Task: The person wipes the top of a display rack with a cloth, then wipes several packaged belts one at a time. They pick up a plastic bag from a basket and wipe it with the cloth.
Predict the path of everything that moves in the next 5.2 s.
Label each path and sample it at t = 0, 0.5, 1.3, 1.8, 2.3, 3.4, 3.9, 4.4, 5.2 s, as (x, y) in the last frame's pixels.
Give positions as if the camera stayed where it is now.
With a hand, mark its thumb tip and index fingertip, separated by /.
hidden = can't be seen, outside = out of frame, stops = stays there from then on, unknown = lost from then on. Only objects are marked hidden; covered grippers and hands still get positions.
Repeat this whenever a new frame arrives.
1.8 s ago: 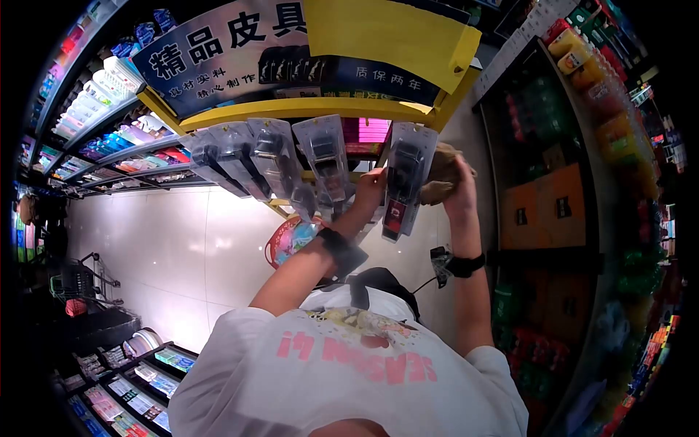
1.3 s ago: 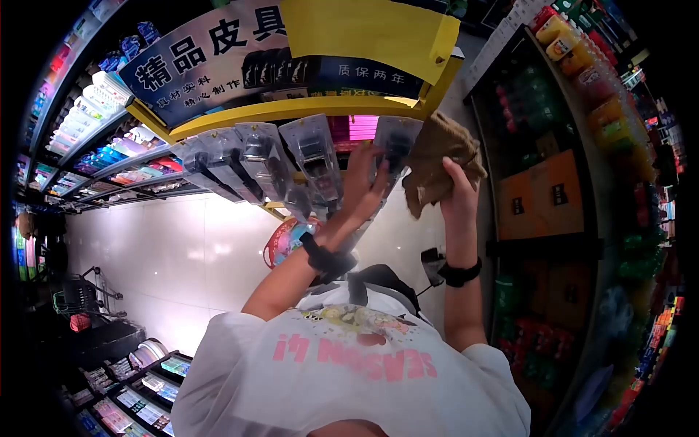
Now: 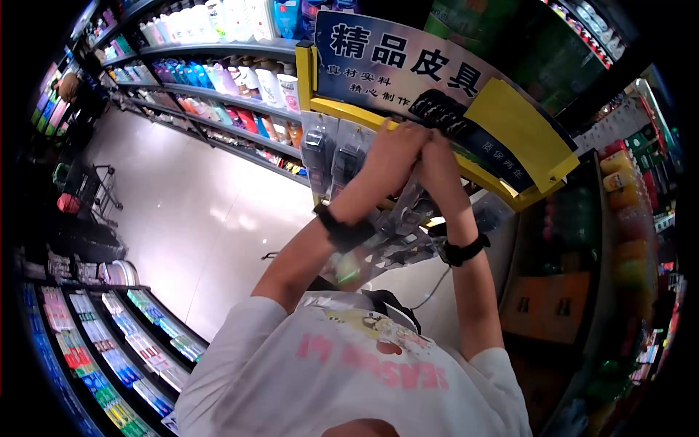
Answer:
brown cloth: hidden (341, 195) (327, 309) (324, 289) (371, 234) (350, 248) (360, 238) (329, 283) (345, 274)
black belt in clear package: hidden hidden hidden (371, 228) (366, 215) (363, 226) (361, 226) (356, 240) (361, 244)
left hand: (414, 154)/(427, 128) (327, 185)/(338, 166) (307, 291)/(322, 301) (325, 275)/(340, 276) (359, 230)/(365, 217) (352, 234)/(359, 226) (353, 227)/(360, 223) (353, 222)/(358, 224) (363, 233)/(365, 233)
right hand: (423, 157)/(419, 142) (360, 192)/(365, 173) (352, 322)/(353, 314) (329, 294)/(336, 288) (362, 237)/(374, 235) (350, 252)/(351, 251) (358, 242)/(363, 241) (327, 286)/(332, 283) (339, 273)/(349, 277)

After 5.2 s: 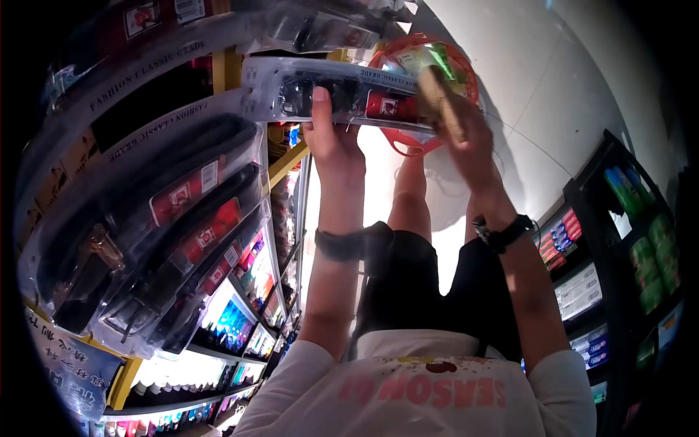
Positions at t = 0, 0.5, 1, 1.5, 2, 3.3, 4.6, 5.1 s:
brown cloth: (441, 105) (284, 84) (404, 110) (485, 105) (329, 10) (292, 45) (322, 27) (390, 43)
black belt in clear package: (344, 96) (418, 101) (329, 84) (324, 85) (278, 85) stops
black belt in clear package: (322, 31) (322, 31) (322, 31) (322, 31) (322, 31) (327, 27) (322, 57) (328, 54)
left hand: (316, 91)/(325, 74) (282, 116)/(310, 81) (283, 110)/(308, 77) (279, 109)/(285, 83) (347, 75)/(349, 56) (365, 40)/(337, 43) (376, 47)/(344, 37) (380, 60)/(359, 50)
right hand: (441, 118)/(449, 94) (318, 109)/(301, 72) (411, 136)/(390, 124) (491, 102)/(487, 91) (337, 26)/outside (309, 65)/(286, 46) (333, 13)/(327, 11) (394, 23)/(386, 29)

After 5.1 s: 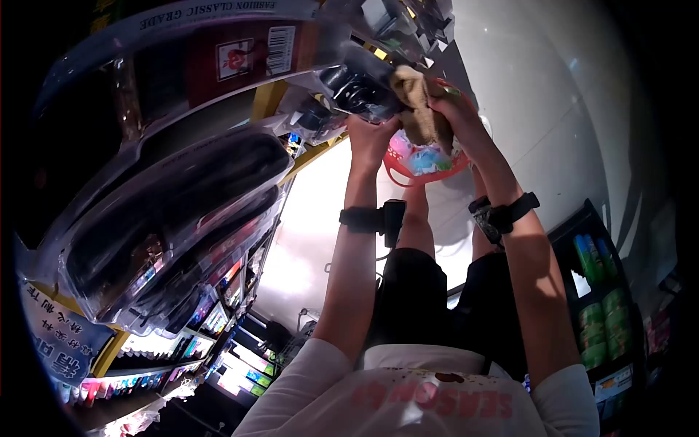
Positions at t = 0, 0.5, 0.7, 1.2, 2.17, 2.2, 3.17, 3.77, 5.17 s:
brown cloth: (419, 107) (353, 91) (412, 104) (450, 148) (469, 150) (467, 152) (366, 125) (478, 97) (370, 13)
black belt in clear package: (360, 90) (348, 58) (361, 89) (385, 103) (387, 101) (385, 102) (347, 77) (363, 64) (363, 64)
left hand: (404, 114)/(389, 96) (397, 99)/(380, 82) (403, 113)/(393, 96) (411, 122)/(393, 95) (350, 105)/(380, 85) (349, 105)/(379, 84) (393, 107)/(393, 78) (418, 94)/(407, 77) unknown
right hand: (430, 93)/(420, 91) (373, 85)/(366, 60) (423, 105)/(415, 93) (459, 141)/(449, 137) (475, 156)/(479, 139) (478, 154)/(477, 139) (380, 123)/(372, 111) (488, 92)/(476, 84) (386, 42)/(368, 4)

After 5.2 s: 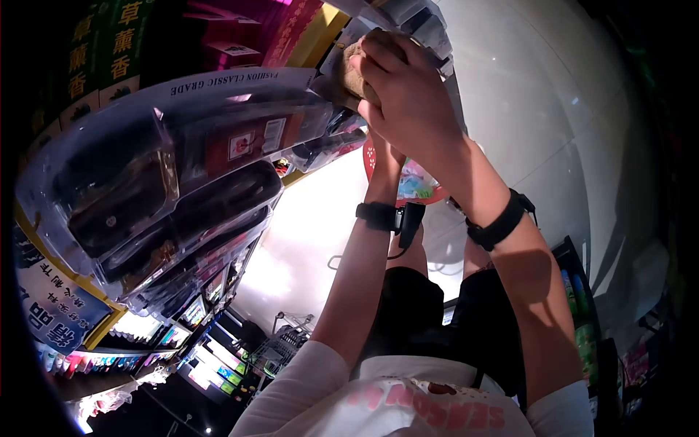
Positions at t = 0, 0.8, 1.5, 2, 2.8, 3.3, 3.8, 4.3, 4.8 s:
brown cloth: (360, 69) (431, 96) (362, 81) (460, 154) (482, 151) (452, 118) (382, 77) (410, 113) (488, 170)
black belt in clear package: hidden (377, 72) (374, 42) (398, 92) (413, 85) (404, 75) (422, 81) (405, 76) (399, 77)
right hand: (371, 96)/(359, 61) (436, 86)/(429, 82) (383, 97)/(373, 62) (469, 142)/(459, 136) (495, 141)/(480, 126) (457, 122)/(470, 101) (400, 96)/(386, 76) (426, 132)/(412, 109) (495, 166)/(500, 150)

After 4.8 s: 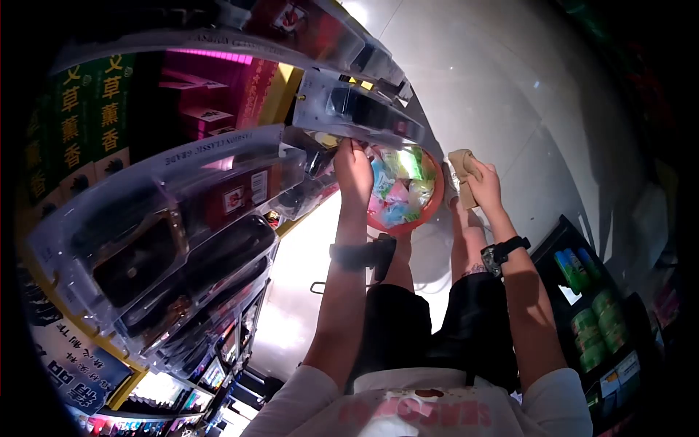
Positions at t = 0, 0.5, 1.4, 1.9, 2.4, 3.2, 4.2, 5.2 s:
brown cloth: (464, 177) (450, 106) (369, 48) (373, 47) (378, 51) (425, 83) (422, 89) (433, 103)
black belt in clear package: (360, 113) (377, 88) hidden hidden hidden hidden hidden hidden
black belt in clear package: (377, 68) (377, 68) (350, 76) (350, 84) (347, 81) (373, 88) stops
left hand: (351, 134)/(357, 132) (398, 88)/(374, 79) (386, 67)/(361, 61) (368, 75)/(360, 64) (395, 82)/(366, 73) (405, 87)/(390, 76) (402, 93)/(388, 82) (403, 83)/(386, 76)
right hand: (469, 172)/(470, 155) (454, 103)/(453, 84) (383, 39)/(362, 25) (377, 73)/(366, 60) (375, 29)/(371, 32) (421, 66)/(417, 65) (426, 78)/(427, 74) (432, 92)/(432, 97)

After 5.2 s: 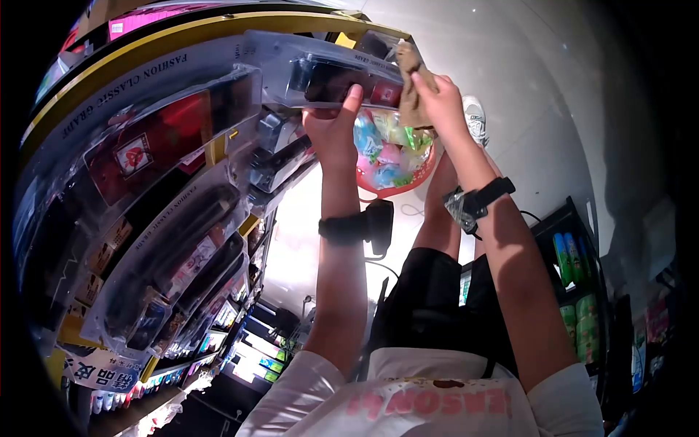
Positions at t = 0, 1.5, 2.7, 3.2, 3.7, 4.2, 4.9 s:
brown cloth: (414, 87) (329, 145) (411, 100) (472, 111) (462, 103) (393, 40) (415, 55)
black belt in clear package: (333, 80) (351, 70) (329, 75) (317, 67) stops
black belt in clear package: (377, 45) (377, 45) (377, 45) (377, 45) (401, 41) (381, 47) (393, 44)
left hand: (357, 85)/(339, 73) (322, 108)/(333, 102) (325, 88)/(324, 82) (393, 61)/(387, 60) (400, 66)/(390, 57) (382, 60)/(384, 50) (405, 63)/(394, 56)
right hand: (412, 76)/(415, 78) (327, 137)/(333, 122) (409, 93)/(419, 81) (471, 99)/(476, 92) (461, 93)/(464, 85) (388, 59)/(382, 38) (400, 43)/(412, 46)

